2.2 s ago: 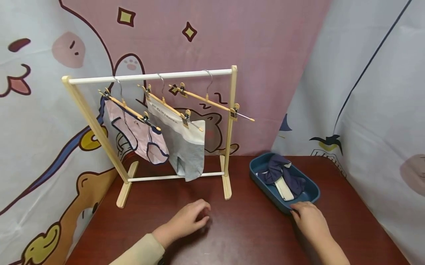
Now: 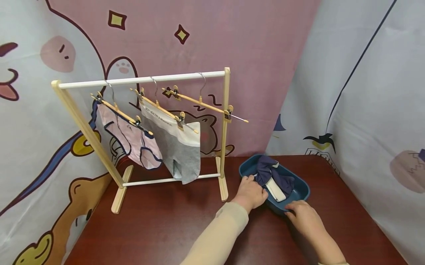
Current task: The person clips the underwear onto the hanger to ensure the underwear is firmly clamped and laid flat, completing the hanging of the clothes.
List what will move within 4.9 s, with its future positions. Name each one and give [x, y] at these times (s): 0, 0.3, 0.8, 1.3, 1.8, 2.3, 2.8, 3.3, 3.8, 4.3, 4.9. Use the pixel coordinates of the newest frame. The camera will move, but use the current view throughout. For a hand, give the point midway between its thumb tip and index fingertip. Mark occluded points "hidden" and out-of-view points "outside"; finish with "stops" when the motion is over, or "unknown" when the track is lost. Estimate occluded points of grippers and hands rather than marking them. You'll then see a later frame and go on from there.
navy underwear with cream waistband: [274, 177] [274, 178] [274, 181] [270, 184] [238, 188] [209, 219] [202, 218] [206, 211] [202, 210] [202, 223] [202, 204]
left hand: [267, 193] [268, 191] [269, 182] [257, 171] [235, 170] [201, 199] [187, 207] [218, 222] [211, 231] [202, 215] [179, 192]
right hand: [291, 213] [291, 213] [290, 212] [290, 213] [290, 213] [290, 213] [287, 210] [255, 212] [222, 197] [227, 199] [240, 195]

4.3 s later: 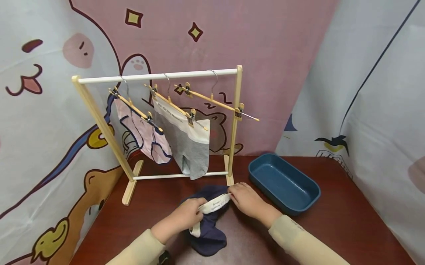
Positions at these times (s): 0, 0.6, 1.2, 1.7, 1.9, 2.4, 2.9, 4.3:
navy underwear with cream waistband: [209, 219] [210, 201] [217, 188] [218, 213] [218, 215] [217, 216] [217, 217] [219, 222]
left hand: [209, 212] [187, 188] [182, 177] [185, 182] [187, 186] [191, 186] [211, 204] [188, 186]
right hand: [234, 197] [248, 194] [261, 169] [254, 180] [252, 183] [251, 186] [236, 195] [240, 191]

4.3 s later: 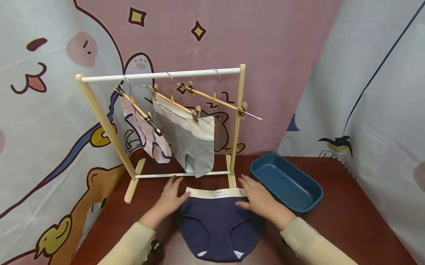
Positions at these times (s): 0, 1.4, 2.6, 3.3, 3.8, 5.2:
wooden clip hanger: [215, 99] [216, 98] [225, 112] [240, 154] [240, 177] [218, 185]
left hand: [190, 185] [118, 144] [118, 145] [119, 145] [119, 145] [188, 196]
right hand: [242, 191] [228, 105] [237, 117] [250, 159] [249, 181] [228, 185]

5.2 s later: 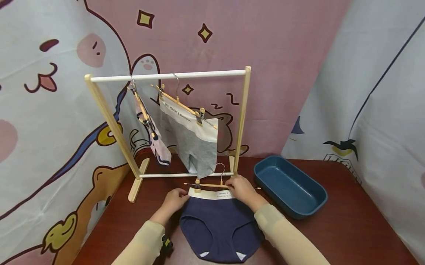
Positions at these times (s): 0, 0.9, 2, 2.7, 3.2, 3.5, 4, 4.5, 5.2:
left hand: [191, 196] [193, 197] [193, 196] [197, 188] [197, 190] [198, 190] [200, 189] [199, 188] [196, 189]
right hand: [231, 187] [232, 188] [203, 183] [204, 177] [206, 176] [207, 175] [207, 175] [206, 175] [210, 180]

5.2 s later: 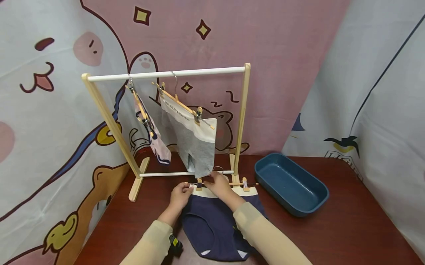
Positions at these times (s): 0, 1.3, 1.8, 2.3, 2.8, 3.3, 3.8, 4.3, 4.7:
navy underwear with cream waistband: [220, 222] [228, 222] stops
left hand: [196, 188] [246, 185] [251, 184] [251, 184] [251, 178] stops
right hand: [210, 178] [261, 191] [261, 194] [262, 197] [263, 197] [260, 198] [258, 195] [257, 193] [257, 188]

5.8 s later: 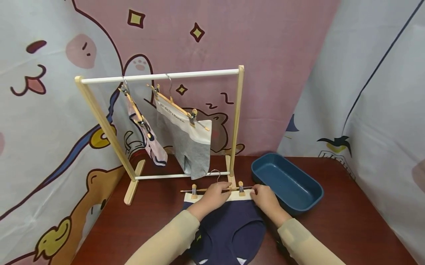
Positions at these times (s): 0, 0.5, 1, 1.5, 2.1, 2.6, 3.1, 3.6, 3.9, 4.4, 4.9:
navy underwear with cream waistband: [224, 224] [220, 227] [220, 227] [220, 227] [220, 227] [218, 227] [218, 227] [223, 223] [232, 213] [247, 206] [245, 175]
wooden clip hanger: [218, 190] [218, 190] [218, 190] [218, 190] [219, 190] [219, 190] [220, 190] [226, 185] [232, 176] [244, 170] [241, 146]
left hand: [236, 188] [204, 197] [206, 200] [186, 183] [118, 153] [122, 149] stops
right hand: [257, 192] [244, 194] [241, 196] [234, 191] [227, 189] [225, 190] [226, 189] [229, 183] [237, 174] [249, 170] [245, 143]

